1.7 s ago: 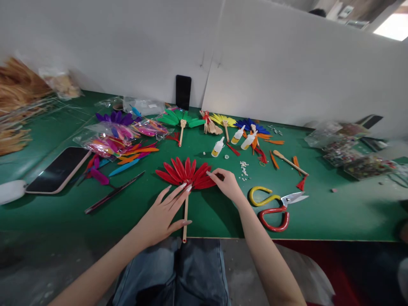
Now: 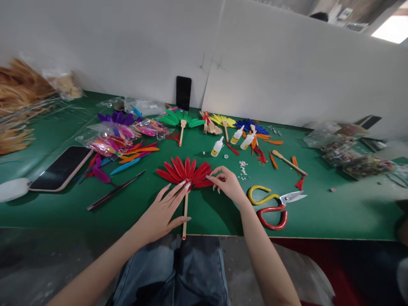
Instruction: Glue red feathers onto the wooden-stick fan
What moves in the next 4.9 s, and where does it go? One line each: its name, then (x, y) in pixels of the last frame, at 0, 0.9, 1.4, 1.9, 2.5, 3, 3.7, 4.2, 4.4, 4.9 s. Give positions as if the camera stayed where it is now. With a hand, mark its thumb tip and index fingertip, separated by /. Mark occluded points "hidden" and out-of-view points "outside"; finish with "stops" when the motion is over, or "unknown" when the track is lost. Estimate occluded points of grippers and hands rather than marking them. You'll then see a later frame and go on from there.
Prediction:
red feather: (203, 184) (204, 183) (204, 184) (204, 184) (205, 184) (204, 184) (204, 187) (211, 187) stops
right hand: (209, 176)/(213, 176) (208, 170)/(209, 179) (209, 172)/(211, 181) (209, 173)/(211, 181) (209, 173)/(211, 181) (210, 171)/(213, 180) (208, 183)/(210, 176) (218, 183)/(218, 188) stops

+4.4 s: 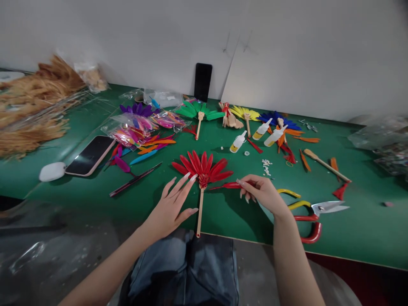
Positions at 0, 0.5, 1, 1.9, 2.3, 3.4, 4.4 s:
right hand: (239, 181)/(238, 188) (235, 182)/(236, 189) (235, 183)/(236, 189) (235, 184)/(236, 190) (235, 184)/(236, 190) (229, 184)/(227, 187) (228, 184)/(228, 187)

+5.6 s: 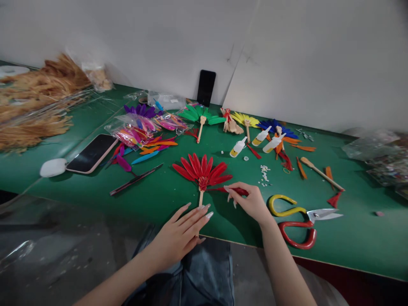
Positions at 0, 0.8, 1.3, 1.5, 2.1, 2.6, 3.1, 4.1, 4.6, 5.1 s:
red feather: (230, 190) (230, 191) (231, 190) (231, 190) (230, 191) (238, 189) (229, 177) (227, 180) (228, 180) (233, 180)
right hand: (227, 189)/(225, 192) (227, 189)/(225, 192) (228, 188)/(226, 190) (228, 188)/(226, 190) (227, 189)/(225, 193) (234, 186)/(232, 190) (226, 172)/(225, 175) (224, 176)/(221, 178) (225, 176)/(223, 179) (230, 176)/(229, 178)

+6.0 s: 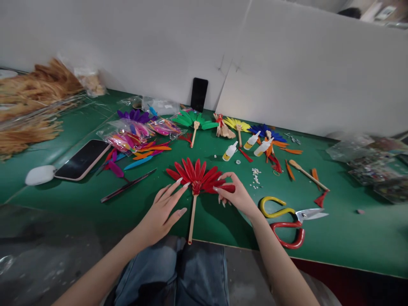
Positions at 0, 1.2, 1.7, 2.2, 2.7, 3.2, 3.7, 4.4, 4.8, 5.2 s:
left hand: (182, 208)/(188, 187) (190, 220)/(196, 193) unknown
right hand: (216, 188)/(222, 182) (216, 186)/(218, 176) (216, 186)/(218, 175) (216, 186)/(218, 173) (216, 185)/(218, 172) (215, 186)/(217, 171) (221, 179)/(222, 170) stops

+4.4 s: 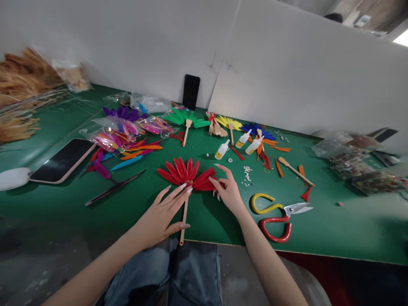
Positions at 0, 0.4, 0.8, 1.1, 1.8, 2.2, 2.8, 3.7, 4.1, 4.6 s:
left hand: (188, 225)/(192, 193) (188, 225)/(192, 192) (182, 216)/(188, 188) (176, 209)/(185, 185) (184, 216)/(189, 188) (187, 224)/(192, 193) (188, 226)/(194, 194) (187, 224)/(192, 193) (187, 224)/(193, 193) (176, 208)/(182, 184)

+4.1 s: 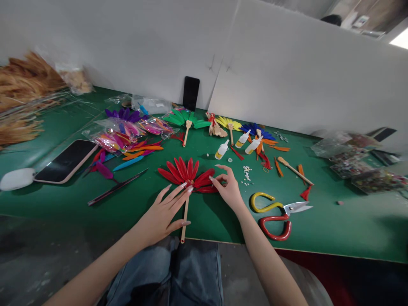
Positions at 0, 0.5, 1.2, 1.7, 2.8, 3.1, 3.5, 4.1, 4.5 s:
left hand: (188, 222)/(193, 192) (177, 206)/(183, 183) (151, 173)/(182, 168) (150, 164)/(184, 160) (163, 160)/(193, 158) (169, 162)/(197, 160) (168, 162)/(197, 163) (166, 161)/(195, 162) (162, 165)/(196, 164)
right hand: (212, 178)/(216, 167) (214, 176)/(219, 167) (180, 192)/(186, 190) (188, 159)/(187, 177) (188, 163)/(193, 175) (201, 156)/(193, 175) (195, 168)/(196, 179) (197, 159)/(196, 179) (199, 164)/(196, 182)

